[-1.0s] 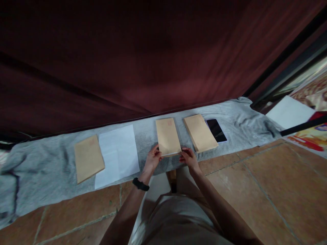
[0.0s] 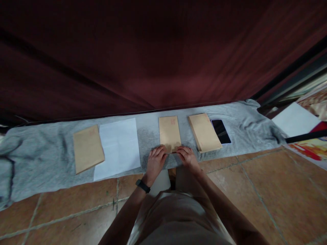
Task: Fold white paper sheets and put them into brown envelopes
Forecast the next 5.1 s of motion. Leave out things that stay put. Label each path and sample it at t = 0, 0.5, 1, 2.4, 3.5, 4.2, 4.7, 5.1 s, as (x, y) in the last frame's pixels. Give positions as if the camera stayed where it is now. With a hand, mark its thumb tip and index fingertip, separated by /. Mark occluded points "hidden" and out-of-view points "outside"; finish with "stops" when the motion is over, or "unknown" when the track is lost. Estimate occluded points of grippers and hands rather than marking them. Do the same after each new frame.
left hand: (166, 155)/(168, 152) (165, 153)/(166, 153) (167, 159)/(171, 153) (169, 162)/(170, 152) (177, 140)/(174, 129) (167, 141)/(164, 131) (174, 165)/(175, 154) (174, 165)/(174, 153)
right hand: (178, 154)/(175, 153) (178, 152)/(178, 151) (179, 151)/(179, 151) (173, 163)/(173, 151) (176, 162)/(176, 151) stops

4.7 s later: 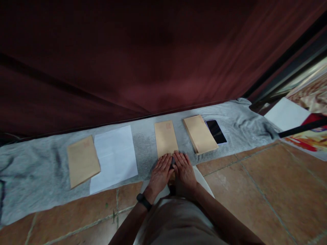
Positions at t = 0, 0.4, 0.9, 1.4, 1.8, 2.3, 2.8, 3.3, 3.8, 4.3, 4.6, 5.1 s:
brown envelope: (166, 138) (165, 138) (165, 139) (165, 136) (170, 132) (161, 137) (161, 140) stops
left hand: (171, 169)/(172, 158) (171, 170)/(171, 158) (166, 167)/(167, 157) (167, 164)/(168, 155) (168, 154)/(168, 155) (161, 153)/(157, 160) (160, 160)/(157, 161) (158, 162)/(156, 160) (163, 165)/(165, 159) (165, 169)/(163, 156) (167, 169)/(160, 157) (166, 171)/(159, 158)
right hand: (175, 166)/(172, 155) (174, 166)/(171, 156) (178, 157)/(178, 150) (174, 151)/(176, 153) (163, 153)/(161, 154) (175, 154)/(173, 150) (175, 153)/(174, 150) (177, 155)/(174, 151) (171, 160)/(168, 155) (167, 166)/(166, 155) (170, 165)/(170, 153) (173, 165)/(173, 152)

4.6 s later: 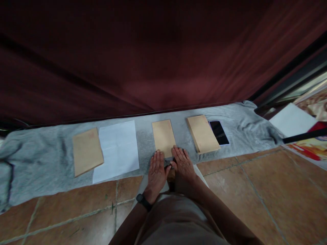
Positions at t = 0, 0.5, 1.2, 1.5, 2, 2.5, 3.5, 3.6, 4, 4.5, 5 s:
left hand: (168, 166)/(162, 153) (167, 167)/(161, 154) (168, 170)/(165, 157) (168, 168)/(164, 155) (167, 158)/(164, 146) (165, 159)/(158, 148) (165, 170)/(165, 158) (164, 169)/(164, 158) (160, 160)/(158, 152) (158, 158)/(156, 152) (158, 158)/(155, 152)
right hand: (172, 162)/(172, 150) (174, 162)/(175, 149) (172, 167)/(171, 155) (174, 164)/(172, 153) (169, 153)/(168, 144) (174, 153)/(175, 143) (175, 165)/(172, 155) (177, 162)/(174, 153) (178, 154)/(176, 151) (175, 151)/(177, 152) (178, 151)/(180, 152)

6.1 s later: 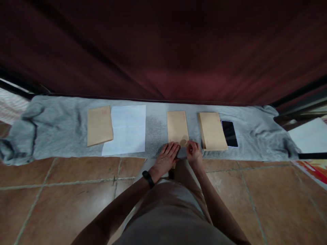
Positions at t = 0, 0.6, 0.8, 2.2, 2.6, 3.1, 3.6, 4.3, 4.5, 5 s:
brown envelope: (178, 128) (178, 129) (177, 128) (178, 129) (193, 124) (213, 129) stops
left hand: (175, 159)/(180, 147) (177, 160)/(179, 147) (177, 161)/(178, 148) (172, 146)/(168, 141) (191, 145)/(189, 138) (209, 146)/(208, 141) (208, 146)/(207, 141) (206, 146)/(204, 137) (205, 146)/(204, 138) (192, 146)/(193, 138)
right hand: (188, 147)/(187, 141) (182, 157)/(180, 147) (185, 157)/(184, 146) (187, 142)/(188, 144) (208, 141)/(207, 141) (228, 145)/(226, 142) (226, 146)/(223, 144) (226, 146)/(222, 143) (226, 146)/(222, 143) (233, 150)/(232, 148)

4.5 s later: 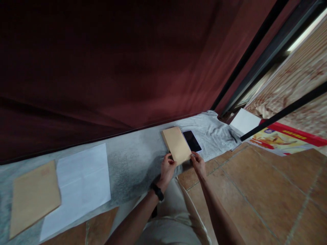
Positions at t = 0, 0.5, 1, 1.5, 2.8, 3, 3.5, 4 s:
white paper sheet: (80, 188) (80, 188) (77, 187) (77, 188) (134, 162) stops
left hand: (176, 162)/(173, 155) (163, 168)/(162, 160) (107, 202)/(99, 195) (93, 210)/(102, 193) (143, 182)/(143, 174) (139, 181)/(139, 173) (138, 180)/(140, 167) (140, 180)/(138, 168)
right hand: (192, 155)/(190, 153) (197, 157)/(198, 154) (159, 176)/(156, 172) (155, 177)/(151, 175) (152, 158)/(152, 159) (152, 157)/(151, 157) (143, 166)/(141, 158) (142, 171)/(140, 161)

